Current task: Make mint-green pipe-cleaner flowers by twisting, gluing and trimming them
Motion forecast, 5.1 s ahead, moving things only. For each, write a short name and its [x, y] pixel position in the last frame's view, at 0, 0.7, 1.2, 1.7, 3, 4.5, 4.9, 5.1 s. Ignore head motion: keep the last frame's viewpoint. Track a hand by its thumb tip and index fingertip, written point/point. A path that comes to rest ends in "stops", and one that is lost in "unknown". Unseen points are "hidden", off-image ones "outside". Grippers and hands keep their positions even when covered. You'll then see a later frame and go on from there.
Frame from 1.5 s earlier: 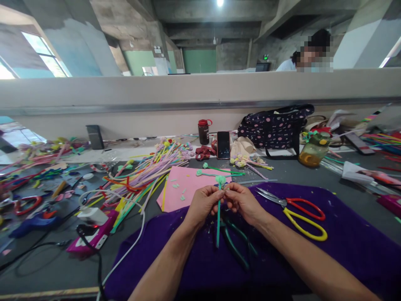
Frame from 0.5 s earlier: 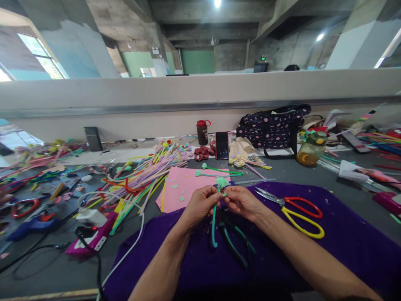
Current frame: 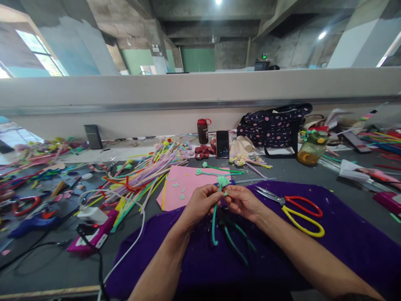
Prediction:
mint-green pipe-cleaner flower with long stem: [216, 206] [216, 207] [216, 208] [208, 209] [216, 207] [211, 209] [225, 210] [222, 210]
left hand: [224, 194]/[220, 199] [224, 194]/[219, 200] [225, 196]/[221, 201] [216, 189]/[212, 197] [222, 191]/[220, 196] [221, 193]/[215, 196] [220, 189]/[220, 194] [218, 187]/[216, 193]
right hand: [227, 193]/[228, 196] [228, 195]/[230, 199] [229, 194]/[228, 199] [243, 175]/[241, 181] [226, 190]/[227, 194] [218, 200]/[219, 202] [223, 195]/[223, 199] [221, 196]/[222, 201]

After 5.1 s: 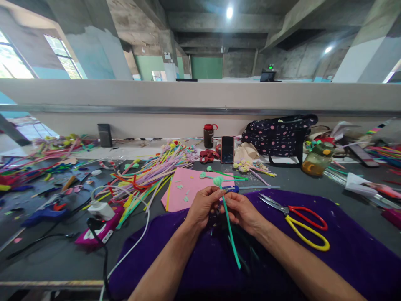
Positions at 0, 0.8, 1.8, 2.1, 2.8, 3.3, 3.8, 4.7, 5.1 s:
mint-green pipe-cleaner flower with long stem: [227, 213] [224, 218] [225, 219] [221, 218] [209, 209] [211, 211] [205, 197] [208, 196] [209, 195]
blue hot glue gun with orange trigger: [235, 190] [235, 190] [235, 190] [235, 190] [235, 190] [229, 193] [243, 174] [238, 181] [238, 187]
left hand: [224, 191]/[221, 196] [225, 192]/[227, 202] [227, 192]/[227, 203] [227, 193]/[225, 203] [214, 185]/[213, 192] [213, 186]/[211, 193] [209, 186]/[210, 189] [211, 184]/[211, 192] [211, 183]/[211, 193]
right hand: [226, 200]/[227, 205] [231, 196]/[231, 199] [231, 196]/[233, 203] [230, 198]/[232, 204] [239, 190]/[238, 189] [235, 199]/[241, 201] [249, 181]/[246, 181] [242, 195]/[240, 189] [241, 198]/[238, 199]

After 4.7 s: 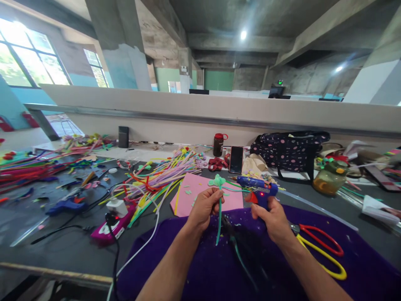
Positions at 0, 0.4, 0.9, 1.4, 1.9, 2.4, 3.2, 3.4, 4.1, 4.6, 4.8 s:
mint-green pipe-cleaner flower with long stem: [220, 203] [220, 202] [222, 203] [223, 203] [223, 203] [221, 203] [221, 203] [221, 203] [220, 203] [218, 228] [220, 230]
blue hot glue gun with orange trigger: [259, 189] [257, 195] [256, 196] [255, 197] [255, 197] [253, 198] [254, 198] [253, 198] [254, 198] [245, 199] [245, 199]
left hand: [223, 191]/[222, 199] [223, 191]/[222, 200] [225, 192]/[224, 200] [225, 192]/[224, 201] [225, 192]/[224, 200] [224, 191]/[223, 200] [224, 191]/[223, 199] [223, 190]/[222, 198] [224, 191]/[222, 198] [231, 201]/[229, 208] [233, 202]/[231, 209]
right hand: [254, 205]/[251, 199] [253, 208]/[249, 209] [252, 209]/[250, 208] [252, 209]/[250, 208] [251, 209]/[250, 208] [249, 211]/[248, 207] [249, 211]/[248, 206] [249, 211]/[248, 206] [250, 210]/[249, 209] [245, 207]/[249, 212] [248, 204]/[248, 202]

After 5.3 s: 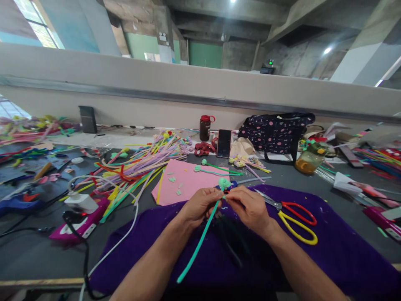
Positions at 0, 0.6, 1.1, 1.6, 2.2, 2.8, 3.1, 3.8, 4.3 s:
mint-green pipe-cleaner flower with long stem: [210, 220] [203, 219] [204, 223] [204, 224] [203, 224] [204, 225] [203, 225] [209, 217] [210, 219]
left hand: [223, 193]/[221, 204] [225, 204]/[225, 209] [226, 209]/[226, 215] [227, 209]/[227, 214] [226, 209]/[227, 214] [228, 209]/[228, 214] [228, 208]/[228, 213] [224, 195]/[224, 201] [225, 198]/[227, 202]
right hand: [230, 203]/[225, 200] [239, 189]/[237, 192] [237, 199]/[235, 201] [237, 198]/[236, 200] [236, 199]/[235, 200] [235, 199]/[235, 202] [235, 198]/[234, 200] [236, 193]/[232, 181] [233, 195]/[230, 185]

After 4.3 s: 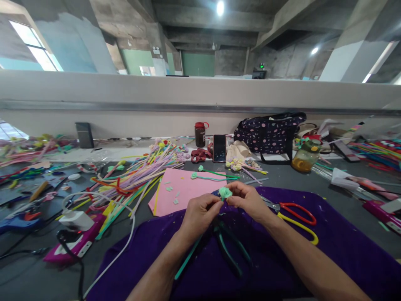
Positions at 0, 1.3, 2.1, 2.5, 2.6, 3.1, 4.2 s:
mint-green pipe-cleaner flower with long stem: [206, 227] [210, 218] [206, 219] [206, 217] [208, 217] [206, 217] [204, 222]
left hand: [221, 204]/[223, 208] [219, 202]/[219, 207] [217, 205]/[220, 209] [217, 201]/[217, 205] [218, 200]/[215, 208] [219, 201]/[218, 209] [222, 208]/[219, 215]
right hand: [228, 201]/[224, 191] [229, 196]/[228, 197] [228, 198]/[227, 199] [230, 196]/[224, 194] [230, 195]/[224, 192] [230, 195]/[226, 195] [229, 204]/[224, 203]

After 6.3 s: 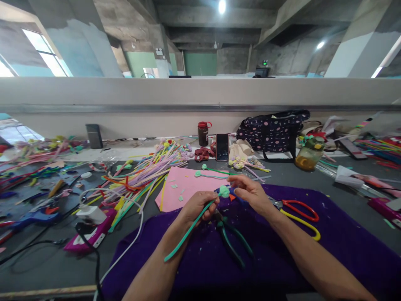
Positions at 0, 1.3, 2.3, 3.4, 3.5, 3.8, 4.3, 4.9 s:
mint-green pipe-cleaner flower with long stem: [200, 216] [206, 216] [205, 211] [209, 209] [209, 209] [208, 208] [207, 208] [213, 202]
left hand: [217, 195]/[218, 202] [215, 191]/[218, 193] [213, 189]/[216, 190] [212, 187]/[215, 189] [211, 186]/[214, 188] [210, 186]/[214, 187] [209, 186]/[213, 187] [209, 185]/[213, 184]
right hand: [234, 192]/[230, 183] [236, 185]/[240, 195] [233, 193]/[231, 188] [233, 188]/[227, 187] [232, 189]/[227, 186] [230, 188]/[227, 185] [232, 161]/[228, 158] [215, 184]/[216, 193]

